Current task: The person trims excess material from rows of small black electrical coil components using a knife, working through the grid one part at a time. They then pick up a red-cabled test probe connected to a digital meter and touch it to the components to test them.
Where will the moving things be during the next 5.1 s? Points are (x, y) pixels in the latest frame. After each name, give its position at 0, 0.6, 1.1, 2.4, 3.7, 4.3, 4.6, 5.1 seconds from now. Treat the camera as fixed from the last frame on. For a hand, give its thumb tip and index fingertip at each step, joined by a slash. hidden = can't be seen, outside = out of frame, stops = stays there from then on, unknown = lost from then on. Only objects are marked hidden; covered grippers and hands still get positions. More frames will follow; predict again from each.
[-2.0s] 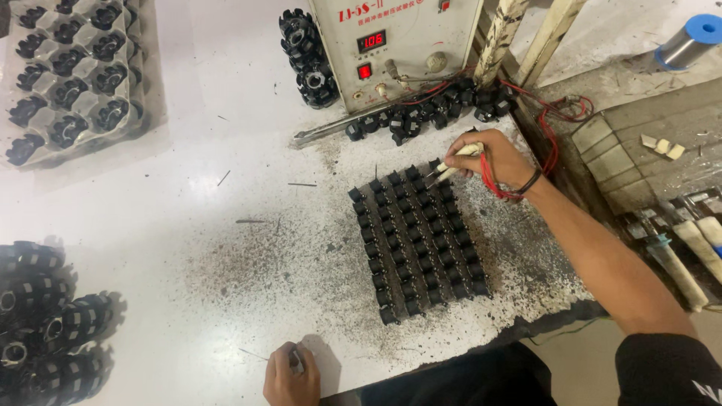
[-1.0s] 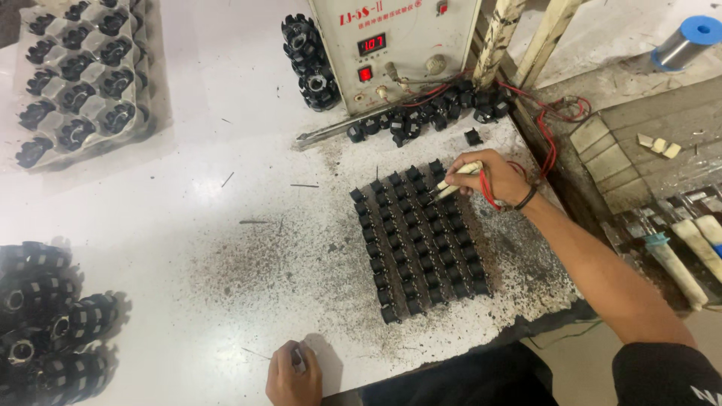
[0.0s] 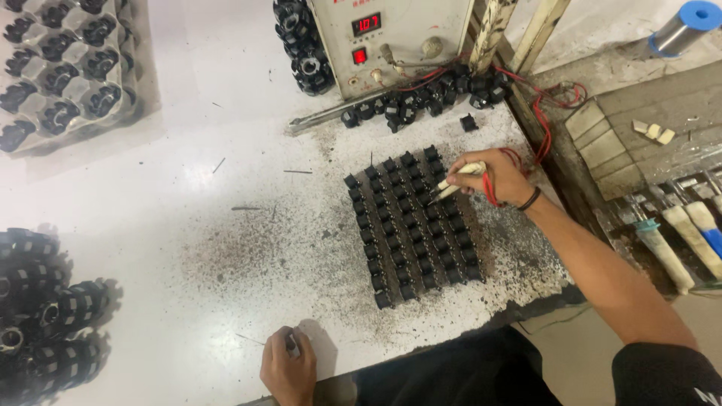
white test probe with red cable: (460, 177) (473, 193) (471, 199) (470, 224) (492, 255) (482, 265) (464, 266) (470, 245)
right hand: (446, 180)/(445, 178) (461, 197)/(461, 194) (463, 203)/(461, 199) (463, 227)/(463, 224) (482, 261)/(479, 255) (472, 274)/(471, 264) (453, 272)/(454, 263) (461, 256)/(460, 250)

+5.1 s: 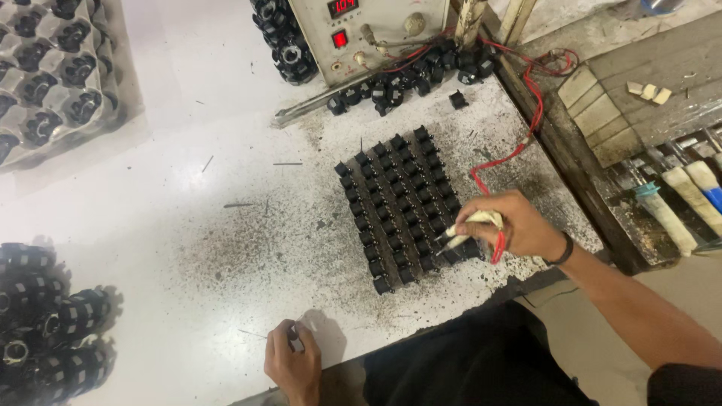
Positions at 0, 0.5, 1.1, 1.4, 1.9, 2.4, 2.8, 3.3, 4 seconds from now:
white test probe with red cable: (468, 226) (458, 227) (453, 210) (457, 196) (446, 195) (439, 181) (439, 178) (435, 164) (431, 150)
right hand: (460, 236)/(459, 231) (448, 234)/(450, 227) (443, 216)/(442, 211) (448, 204)/(447, 199) (438, 200)/(436, 194) (427, 187)/(425, 182) (427, 184)/(426, 181) (422, 170)/(423, 167) (415, 158)/(415, 154)

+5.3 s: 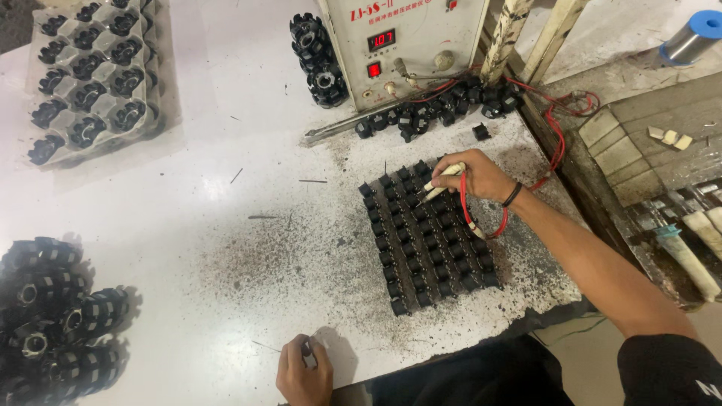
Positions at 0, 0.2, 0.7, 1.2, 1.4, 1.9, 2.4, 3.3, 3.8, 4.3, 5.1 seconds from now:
white test probe with red cable: (444, 178) (449, 170) (438, 165) (434, 152) (433, 153) (416, 160) (417, 158) (422, 175) (430, 178) (424, 188) (437, 202)
right hand: (427, 185)/(427, 181) (432, 175)/(432, 169) (419, 171)/(419, 166) (413, 156)/(413, 152) (412, 155)/(412, 153) (397, 162)/(399, 159) (395, 161)/(396, 159) (404, 176)/(406, 173) (412, 181)/(414, 175) (408, 189)/(410, 185) (427, 209)/(428, 202)

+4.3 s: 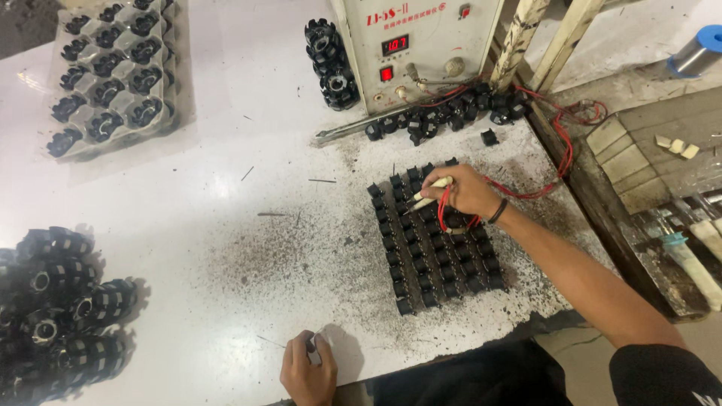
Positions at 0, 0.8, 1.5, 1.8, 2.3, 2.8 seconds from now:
white test probe with red cable: (431, 192) (443, 206) (453, 227) (446, 234) (454, 247) (463, 261)
right hand: (415, 192)/(417, 188) (433, 212)/(434, 206) (443, 233)/(442, 225) (437, 239)/(436, 231) (446, 253)/(445, 247) (454, 268)/(453, 258)

